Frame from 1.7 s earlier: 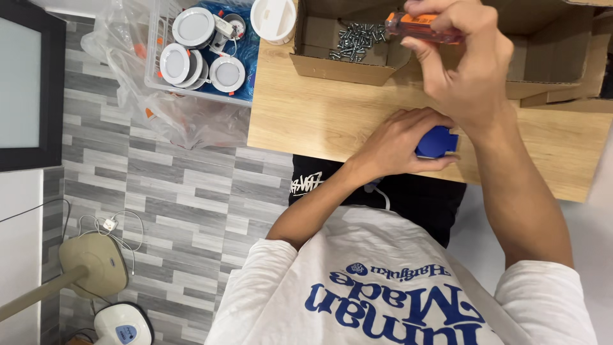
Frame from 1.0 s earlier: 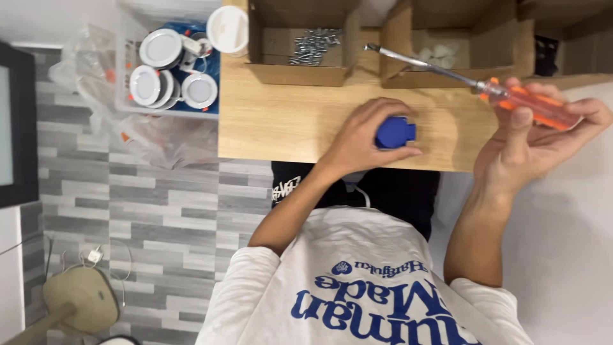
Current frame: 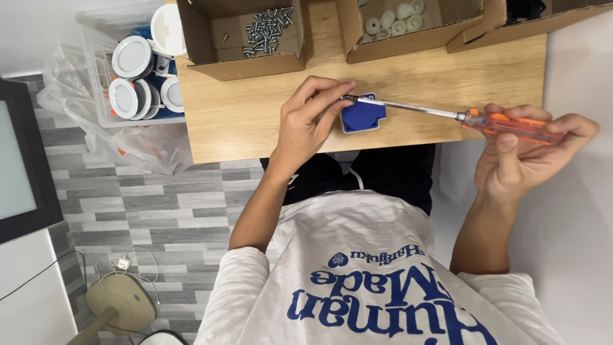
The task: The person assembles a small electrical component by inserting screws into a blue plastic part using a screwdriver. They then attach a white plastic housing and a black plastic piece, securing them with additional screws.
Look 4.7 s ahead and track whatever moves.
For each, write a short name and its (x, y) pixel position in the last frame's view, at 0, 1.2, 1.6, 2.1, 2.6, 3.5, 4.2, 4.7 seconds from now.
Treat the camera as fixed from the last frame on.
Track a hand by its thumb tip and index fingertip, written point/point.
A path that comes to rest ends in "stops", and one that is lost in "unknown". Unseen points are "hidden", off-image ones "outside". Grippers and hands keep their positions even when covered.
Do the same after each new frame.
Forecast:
orange-handled screwdriver: (467, 118) (500, 114) (464, 120) (429, 125) (435, 126) (436, 106) (417, 126) (434, 114)
small silver screw: (346, 97) (383, 117) (380, 120) (372, 124) (373, 123) (381, 136) (381, 132) hidden
left hand: (349, 105)/(354, 88) (384, 144)/(387, 102) (389, 133)/(390, 104) (390, 133)/(390, 105) (390, 133)/(390, 105) (389, 134)/(387, 105) (390, 136)/(391, 107) (385, 136)/(383, 108)
right hand: (509, 139)/(554, 135) (573, 113)/(555, 100) (488, 140)/(472, 101) (460, 148)/(461, 100) (402, 113)/(459, 92) (384, 101)/(438, 65) (437, 135)/(409, 108) (381, 101)/(436, 80)

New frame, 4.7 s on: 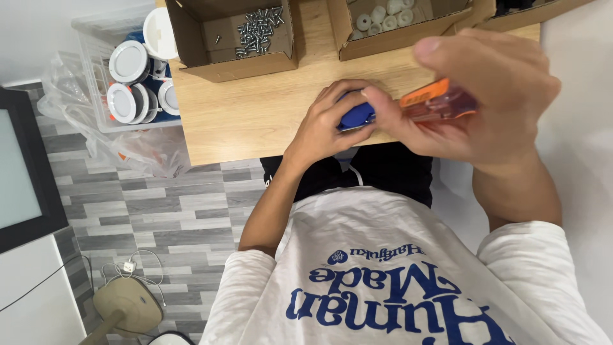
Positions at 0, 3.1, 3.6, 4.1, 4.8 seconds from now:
blue plastic socket with white base: (356, 115) (357, 97) (361, 95) (354, 93) (360, 115)
left hand: (378, 130)/(374, 102) (391, 122)/(396, 109) (392, 125)/(396, 116) (385, 122)/(399, 117) (386, 133)/(386, 116)

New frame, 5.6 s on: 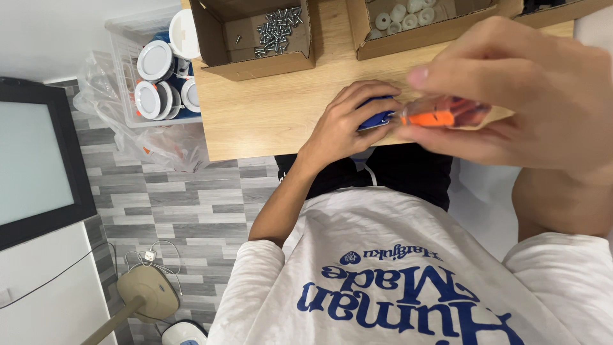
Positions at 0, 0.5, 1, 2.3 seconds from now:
orange-handled screwdriver: (426, 114) (435, 140) (409, 124) (425, 109)
right hand: (405, 139)/(416, 86) (435, 139)/(409, 126) (387, 147)/(394, 103) (401, 137)/(445, 67)

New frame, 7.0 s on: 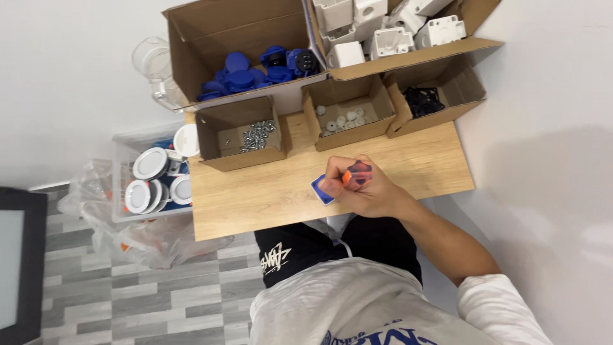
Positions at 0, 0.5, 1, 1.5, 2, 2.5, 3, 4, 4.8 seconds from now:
orange-handled screwdriver: (354, 176) (356, 150) (348, 168) (352, 178) (366, 189) (366, 151) (269, 124) (356, 127) (412, 165)
small silver screw: hidden hidden hidden hidden (325, 189) (337, 189) (339, 188) (340, 180) (340, 180)
small silver screw: hidden hidden hidden hidden hidden hidden hidden (260, 133) (304, 164)
right hand: (324, 184)/(336, 196) (358, 172)/(341, 151) (351, 180)/(340, 152) (344, 196)/(342, 173) (368, 205)/(358, 186) (390, 149)/(385, 133) (278, 136)/(294, 117) (388, 135)/(419, 118) (453, 177)/(481, 166)

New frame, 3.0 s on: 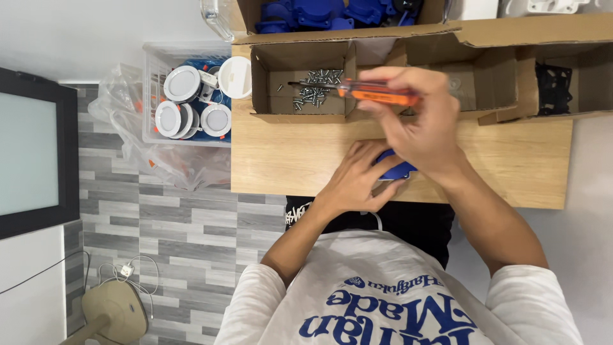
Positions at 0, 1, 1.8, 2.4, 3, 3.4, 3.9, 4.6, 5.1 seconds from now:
orange-handled screwdriver: (356, 91) (479, 124) (520, 182) (513, 183) (548, 188) (555, 192) (529, 186) (494, 174) (510, 162)
small silver screw: hidden (340, 99) (382, 148) (377, 154) (385, 173) (433, 195) (428, 196) (428, 193) (427, 183)
left hand: (402, 185)/(407, 163) (387, 186)/(377, 164) (392, 161)/(398, 146) (382, 163)/(387, 155) (402, 189)/(413, 170) (379, 189)/(419, 173) (418, 201)/(408, 162) (415, 200)/(420, 171) (425, 196)/(420, 168)
right hand: (363, 109)/(397, 90) (530, 152)/(589, 139) (579, 218)/outside (570, 214)/outside outside (611, 201)/outside (550, 197)/outside (507, 182)/(558, 133) (471, 148)/(553, 114)

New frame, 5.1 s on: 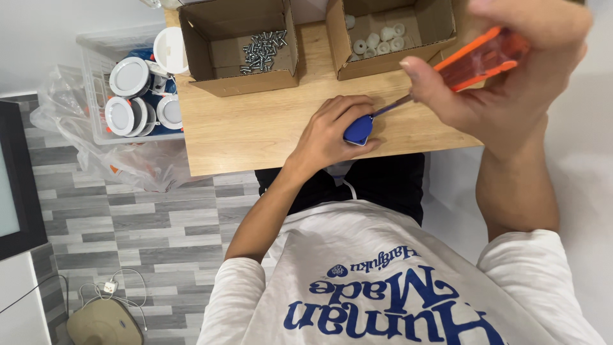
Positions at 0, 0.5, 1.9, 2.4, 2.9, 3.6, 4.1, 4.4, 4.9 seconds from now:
orange-handled screwdriver: (445, 77) (437, 84) (438, 72) (442, 81) (432, 104) (437, 78) (427, 72) (427, 71) (420, 74)
right hand: (408, 71)/(476, 13) (454, 93)/(429, 33) (429, 100)/(457, 29) (403, 59)/(462, 33) (460, 107)/(435, 96) (384, 67)/(467, 28) (428, 100)/(447, 24) (388, 72)/(447, 49) (426, 90)/(420, 41)

